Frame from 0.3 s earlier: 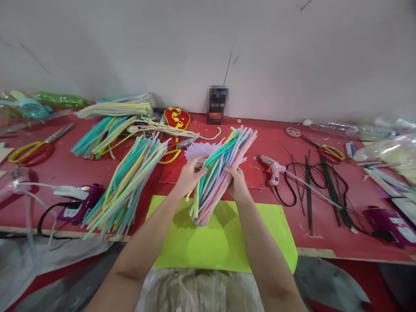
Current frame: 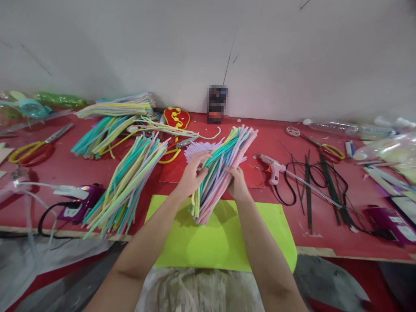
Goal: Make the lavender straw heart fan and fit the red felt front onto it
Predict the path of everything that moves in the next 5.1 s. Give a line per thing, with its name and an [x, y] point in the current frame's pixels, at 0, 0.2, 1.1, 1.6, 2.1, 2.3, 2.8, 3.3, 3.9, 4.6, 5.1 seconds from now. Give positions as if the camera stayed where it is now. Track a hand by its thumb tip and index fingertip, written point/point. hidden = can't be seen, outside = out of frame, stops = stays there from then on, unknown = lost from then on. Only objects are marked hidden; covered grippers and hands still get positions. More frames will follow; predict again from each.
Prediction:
bundle of multicolored pastel pipe cleaners: [220, 172] [219, 173] [224, 171] [238, 170] [242, 174] [238, 175] [228, 159] [227, 159] [227, 158] [233, 154] [234, 154]
small bunch of lavender pipe cleaners: hidden hidden [217, 167] [178, 155] [199, 168] [201, 166] hidden hidden hidden hidden hidden
left hand: [205, 169]/[212, 159] [209, 173]/[215, 174] [214, 174]/[211, 176] [178, 156]/[177, 160] [200, 163]/[199, 161] [210, 165]/[211, 169] [222, 177]/[213, 168] [219, 178]/[213, 169] [217, 176]/[212, 168] [213, 174]/[213, 166] [213, 173]/[211, 170]
right hand: [224, 168]/[223, 163] [222, 167]/[223, 163] [221, 167]/[219, 161] [244, 158]/[238, 158] [252, 161]/[241, 159] [249, 163]/[238, 159] [245, 157]/[223, 157] [229, 164]/[227, 163] [230, 164]/[226, 160] [223, 166]/[232, 155] [222, 166]/[232, 155]

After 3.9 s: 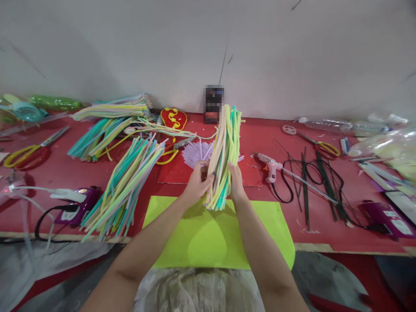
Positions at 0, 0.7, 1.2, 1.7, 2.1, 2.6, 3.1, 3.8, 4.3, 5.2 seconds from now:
bundle of multicolored pastel pipe cleaners: [224, 158] [229, 154] [231, 154] [231, 153] [239, 150] [232, 154] [235, 149] [227, 155] [231, 152] [257, 155]
small bunch of lavender pipe cleaners: hidden hidden hidden hidden hidden [223, 158] [222, 157] [210, 157] [202, 158] [208, 163]
left hand: [214, 176]/[209, 168] [210, 174]/[210, 166] [210, 173]/[208, 170] [212, 173]/[210, 172] [218, 176]/[222, 175] [215, 177]/[214, 171] [213, 177]/[213, 178] [209, 169]/[206, 175] [198, 158]/[192, 169] [204, 168]/[199, 175]
right hand: [226, 163]/[223, 160] [220, 165]/[228, 155] [218, 165]/[229, 154] [218, 167]/[229, 154] [222, 165]/[233, 153] [220, 168]/[228, 162] [219, 169]/[228, 161] [216, 169]/[225, 160] [222, 165]/[231, 153] [250, 157]/[254, 157]

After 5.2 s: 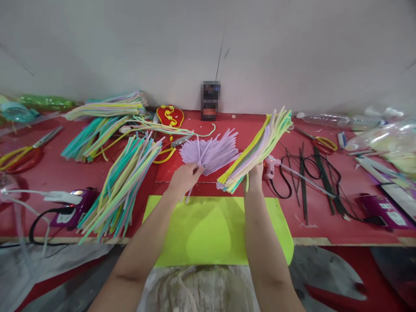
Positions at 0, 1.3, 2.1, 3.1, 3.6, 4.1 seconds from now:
bundle of multicolored pastel pipe cleaners: [255, 152] [252, 154] [237, 150] [231, 151] [205, 164] [213, 166]
left hand: [202, 166]/[197, 174] [199, 169]/[197, 173] [213, 174]/[211, 180] [206, 163]/[210, 156] [206, 169]/[208, 164] [216, 172]/[212, 164]
right hand: [248, 154]/[252, 154] [255, 154]/[242, 155] [230, 158]/[233, 153] [227, 158]/[233, 148] [222, 161]/[226, 143] [220, 160]/[218, 149]

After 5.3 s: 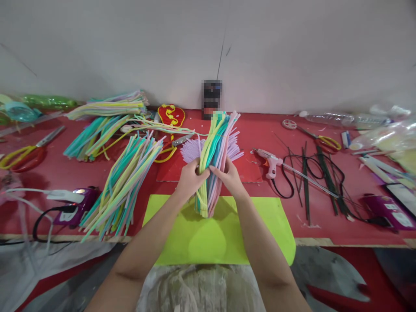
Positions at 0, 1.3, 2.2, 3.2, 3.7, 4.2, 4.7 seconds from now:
bundle of multicolored pastel pipe cleaners: [214, 163] [212, 166] [213, 166] [214, 166] [217, 166] [229, 165] [250, 161]
small bunch of lavender pipe cleaners: hidden [214, 171] [214, 171] [214, 170] [219, 169] [179, 160] [196, 167]
left hand: [207, 170]/[207, 166] [208, 168]/[205, 158] [212, 173]/[210, 157] [214, 174]/[206, 156] [214, 179]/[223, 177] [182, 157]/[186, 157] [201, 163]/[205, 164]
right hand: [212, 167]/[214, 153] [219, 168]/[218, 153] [216, 172]/[216, 154] [214, 170]/[212, 163] [216, 165]/[212, 164] [228, 156]/[224, 156] [254, 151]/[248, 151]

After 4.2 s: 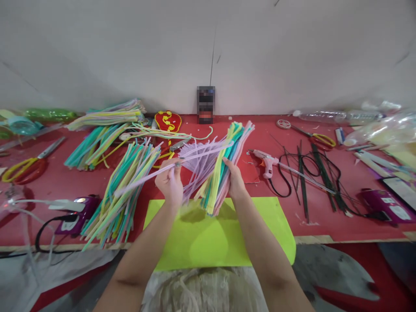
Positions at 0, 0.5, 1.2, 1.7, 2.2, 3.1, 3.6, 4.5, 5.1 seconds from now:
bundle of multicolored pastel pipe cleaners: [224, 167] [245, 162] [217, 167] [215, 166] [215, 165] [213, 165] [212, 166] [184, 164] [214, 174]
small bunch of lavender pipe cleaners: [174, 165] [192, 171] hidden hidden hidden hidden hidden hidden hidden
left hand: [177, 162]/[182, 162] [196, 167]/[200, 168] [214, 177]/[209, 158] [203, 173]/[207, 166] [205, 174]/[207, 161] [206, 178]/[206, 165] [208, 177]/[208, 161] [186, 170]/[177, 149] unknown
right hand: [223, 158]/[220, 159] [248, 153]/[242, 153] [221, 159]/[215, 157] [222, 162]/[216, 161] [223, 161]/[212, 161] [217, 164]/[214, 160] [219, 161]/[214, 159] [213, 166]/[211, 164] [215, 162]/[207, 165]

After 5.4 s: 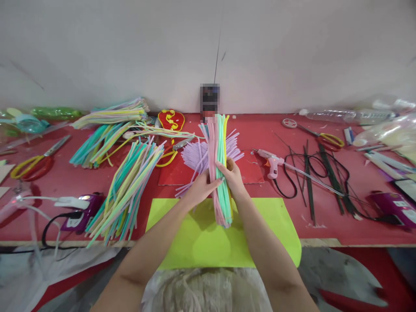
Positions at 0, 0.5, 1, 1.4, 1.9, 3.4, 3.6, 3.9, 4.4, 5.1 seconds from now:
left hand: [221, 178]/[221, 171] [208, 171]/[208, 180] [203, 167]/[205, 167] [202, 166]/[205, 166] [206, 167]/[208, 165] [206, 172]/[208, 167] [207, 172]/[208, 168] [210, 173]/[209, 166] [206, 172]/[208, 161] [206, 169]/[210, 164]
right hand: [218, 163]/[219, 159] [224, 159]/[219, 162] [217, 165]/[216, 159] [219, 165]/[217, 160] [218, 164]/[218, 158] [215, 169]/[219, 159] [214, 169]/[219, 159] [213, 170]/[219, 157] [218, 166]/[223, 155] [220, 166]/[222, 160]

